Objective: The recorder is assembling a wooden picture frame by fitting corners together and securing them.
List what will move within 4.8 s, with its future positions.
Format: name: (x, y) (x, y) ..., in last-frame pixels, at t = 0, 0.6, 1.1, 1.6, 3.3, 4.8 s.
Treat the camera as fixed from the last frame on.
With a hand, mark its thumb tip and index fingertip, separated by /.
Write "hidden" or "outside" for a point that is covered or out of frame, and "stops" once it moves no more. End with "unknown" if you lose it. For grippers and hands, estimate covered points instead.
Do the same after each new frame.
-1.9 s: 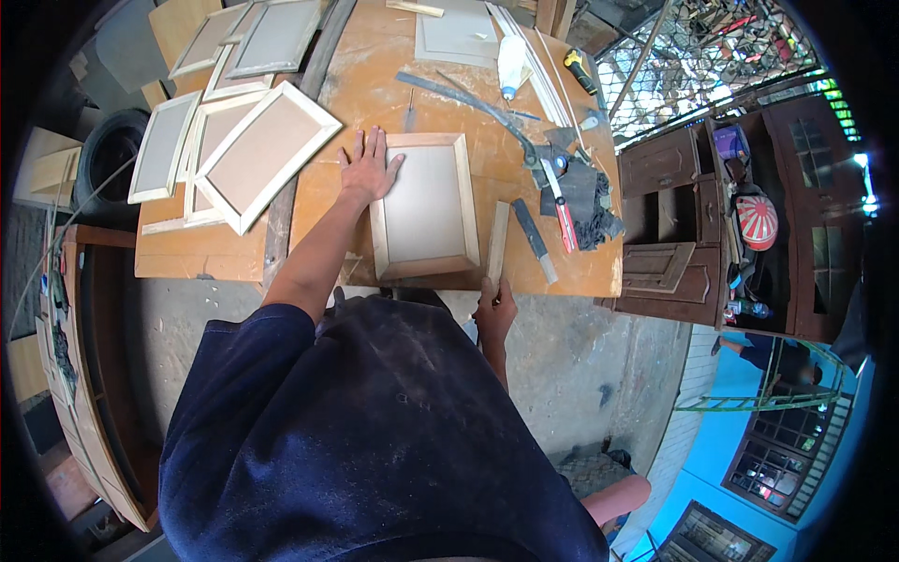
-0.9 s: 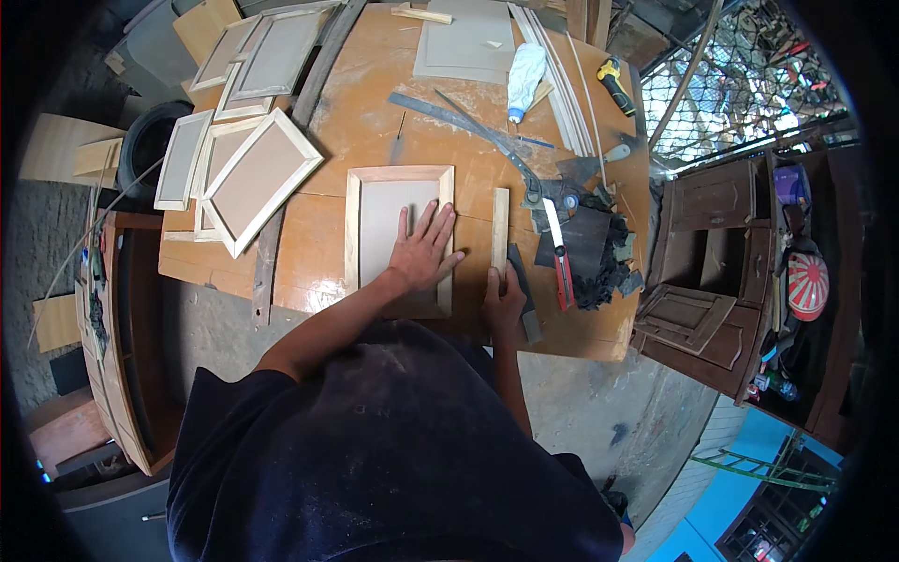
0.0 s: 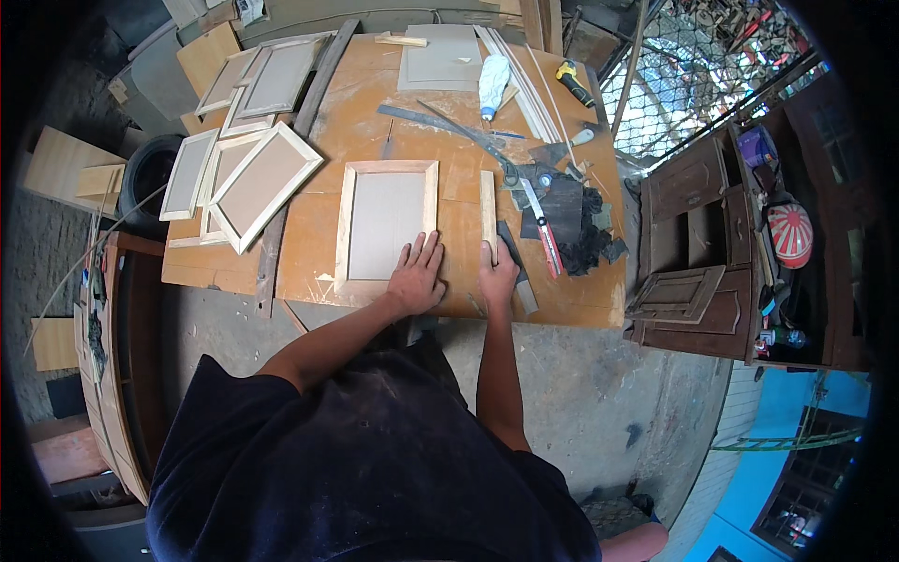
wooden picture frame with grey backing: (386, 226) (395, 255) (398, 259) stops
wooden sanding stick: (490, 229) (447, 330) (437, 336) (444, 317) (448, 350) (453, 298)
left hand: (441, 284)/(439, 244) (411, 326)/(425, 291) (433, 266)/(425, 236) (433, 274)/(425, 242) (430, 308)/(443, 280) (428, 276)/(428, 245)
right hand: (485, 243)/(493, 237) (441, 337)/(463, 315) (432, 341)/(447, 321) (438, 336)/(449, 310) (462, 353)/(448, 339) (443, 320)/(457, 295)

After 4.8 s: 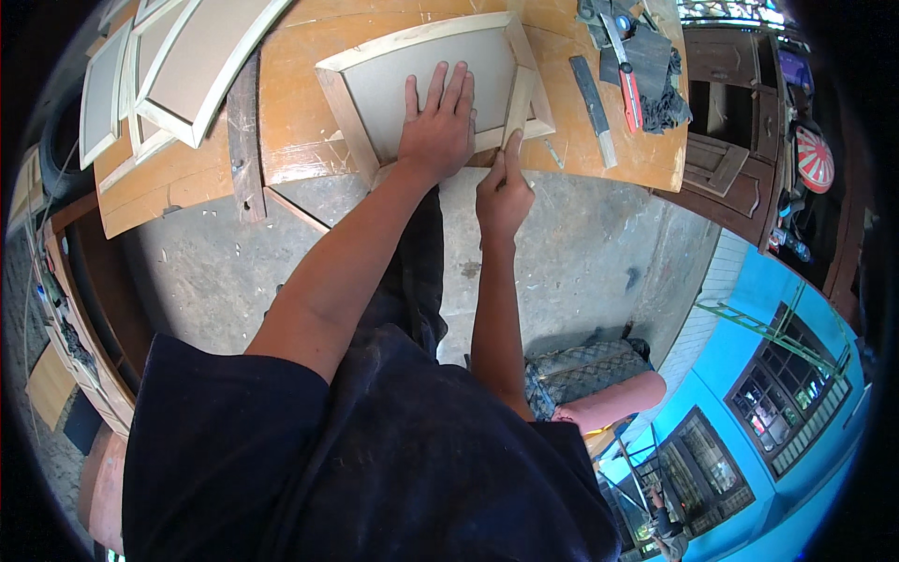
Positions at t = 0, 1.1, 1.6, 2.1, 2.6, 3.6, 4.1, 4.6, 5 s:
wooden sanding stick: (508, 143) (523, 142) (521, 177) (537, 160) (538, 164) (527, 155) (477, 187) (474, 173) (478, 155)
left hand: (472, 117)/(469, 78) (470, 114)/(469, 75) (464, 117)/(462, 79) (470, 118)/(467, 81) (471, 115)/(466, 77) (474, 116)/(469, 77) (457, 117)/(458, 71) stops
right hand: (495, 170)/(515, 140) (518, 167)/(529, 140) (517, 178)/(532, 153) (524, 161)/(543, 141) (535, 157)/(554, 140) (512, 161)/(535, 137) (472, 188)/(489, 163) (464, 188)/(475, 160) (469, 171)/(483, 144)

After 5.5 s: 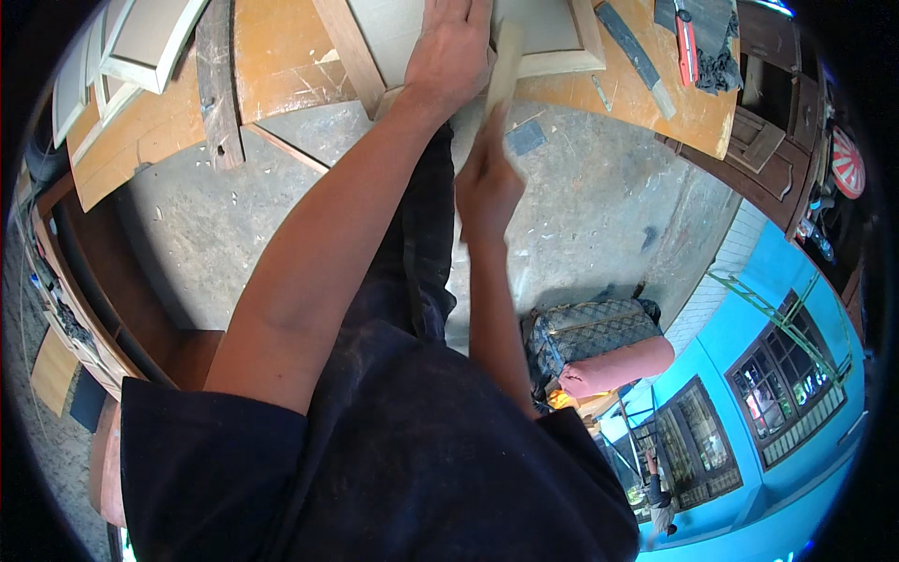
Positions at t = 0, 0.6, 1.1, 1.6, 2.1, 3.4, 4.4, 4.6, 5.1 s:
wooden picture frame with grey backing: (461, 21) (452, 16) outside outside outside (503, 15) (498, 13) (511, 17) (502, 13)
wooden sanding stick: (490, 126) (505, 85) (539, 117) (527, 68) (505, 112) (484, 130) (488, 131) (535, 95) (492, 114)
left hand: (478, 36)/outside (480, 22)/outside (460, 51)/(452, 6) (474, 0)/outside (466, 27)/outside (478, 47)/outside (481, 40)/outside (489, 43)/outside (483, 47)/outside
right hand: (486, 131)/(504, 98) (487, 99)/(510, 63) (537, 115)/(553, 88) (516, 74)/(535, 48) (499, 121)/(520, 88) (485, 135)/(506, 95) (487, 131)/(511, 98) (521, 104)/(546, 75) (485, 118)/(514, 81)

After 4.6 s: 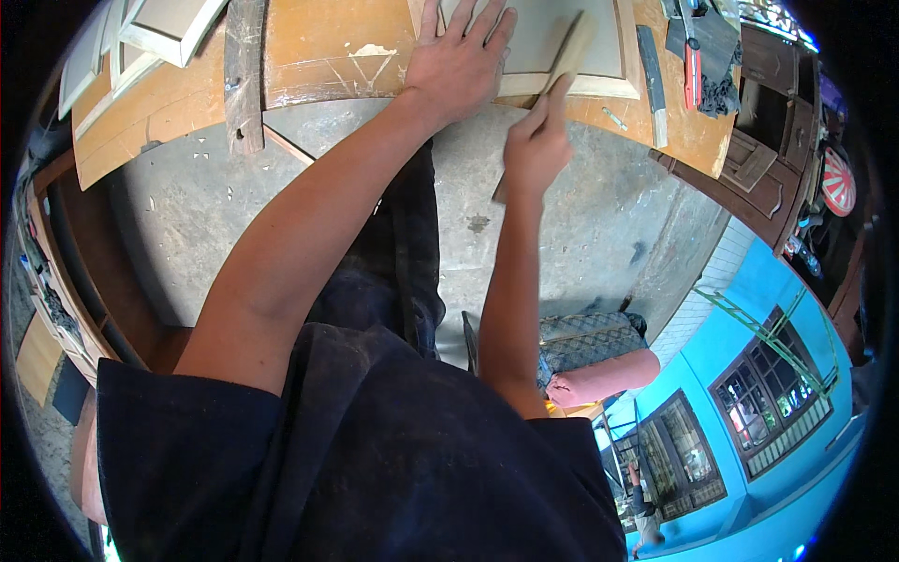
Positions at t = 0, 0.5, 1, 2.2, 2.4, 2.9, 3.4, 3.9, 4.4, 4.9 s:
wooden picture frame with grey backing: (525, 28) (517, 24) (519, 21) (544, 19) (539, 16) (543, 18) (533, 15) stops
wooden sanding stick: (542, 104) (501, 120) (491, 129) (508, 80) (476, 131) (503, 82) (466, 144) (521, 82) (507, 127) (470, 142)
left hand: (503, 52)/(504, 9) (497, 55)/(499, 6) (492, 51)/(499, 1) (478, 29)/outside (480, 32)/outside (480, 35)/outside (470, 32)/outside (482, 34)/outside (478, 34)/outside (473, 31)/outside
right hand: (529, 111)/(554, 85) (495, 124)/(524, 89) (478, 137)/(508, 103) (486, 101)/(517, 69) (471, 129)/(495, 96) (486, 105)/(511, 69) (460, 143)/(483, 108) (504, 98)/(527, 66) (508, 120)/(535, 90) (468, 146)/(494, 112)

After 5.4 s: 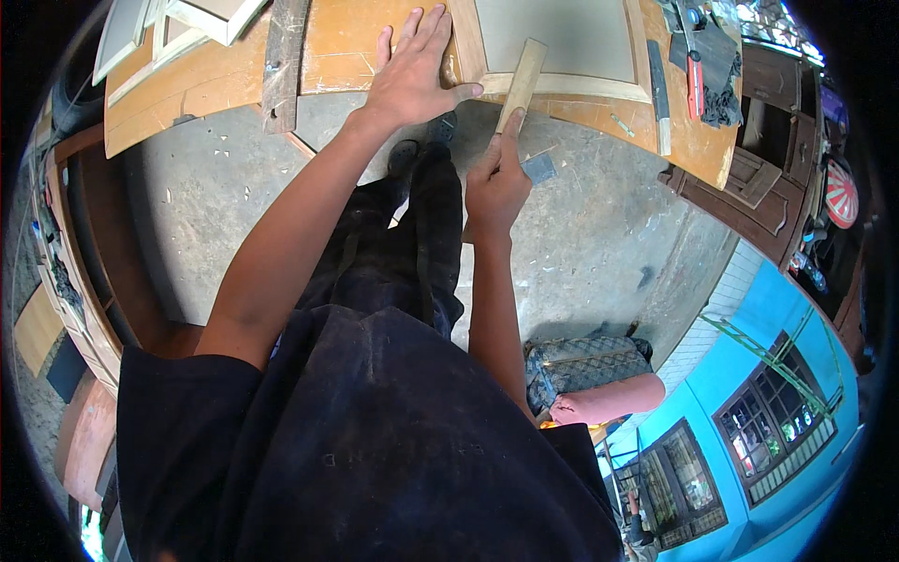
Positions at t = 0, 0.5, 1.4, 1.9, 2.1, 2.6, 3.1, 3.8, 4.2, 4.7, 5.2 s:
wooden picture frame with grey backing: (553, 31) (557, 38) (561, 42) (562, 43) (546, 36) (566, 29) (571, 41) stops
wooden sanding stick: (503, 136) (495, 111) (487, 135) (508, 97) (474, 148) (519, 133) (486, 138) (474, 136) (496, 107) (482, 134) (491, 125)
right hand: (498, 141)/(518, 113) (486, 119)/(505, 87) (483, 129)/(503, 97) (492, 114)/(516, 83) (467, 156)/(487, 127) (517, 132)/(536, 109) (481, 141)/(507, 114) (470, 135)/(501, 112) (488, 116)/(519, 96) (480, 130)/(511, 107) (484, 131)/(514, 107)

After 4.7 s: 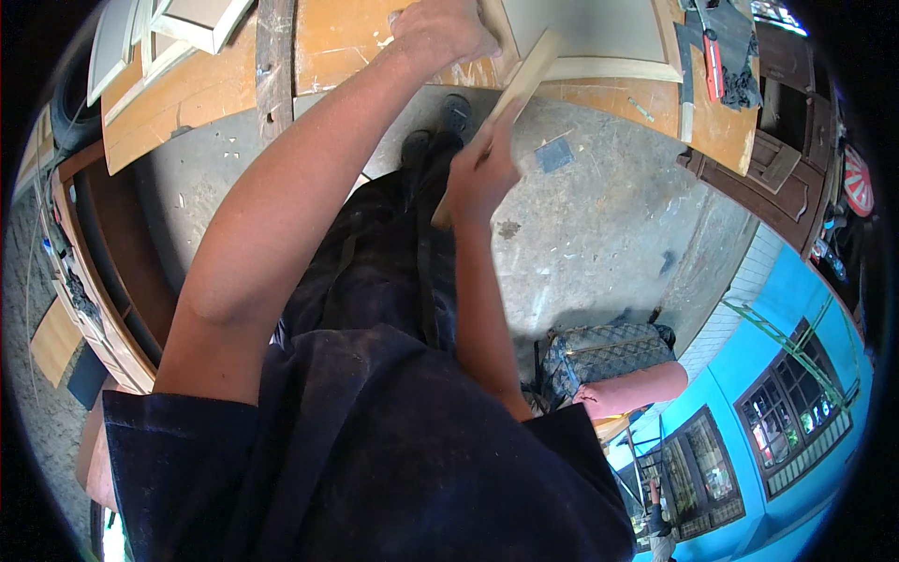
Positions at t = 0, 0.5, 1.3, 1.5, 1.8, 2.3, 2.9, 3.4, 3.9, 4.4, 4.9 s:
wooden picture frame with grey backing: (583, 24) (584, 26) (574, 10) (572, 15) (549, 13) outside hidden hidden hidden hidden hidden
wooden sanding stick: (494, 124) (504, 113) (607, 177) (621, 212) (641, 158) (662, 84) hidden hidden hidden hidden (863, 260)
left hand: (494, 46)/(477, 30) (497, 48)/(477, 31) (496, 59)/(471, 45) (515, 44)/(466, 17) (471, 15)/outside outside unknown
right hand: (492, 119)/(524, 93) (496, 120)/(527, 93) (605, 173)/(629, 157) (620, 204)/(646, 195) (638, 149)/(663, 149) (646, 68)/(662, 71) unknown

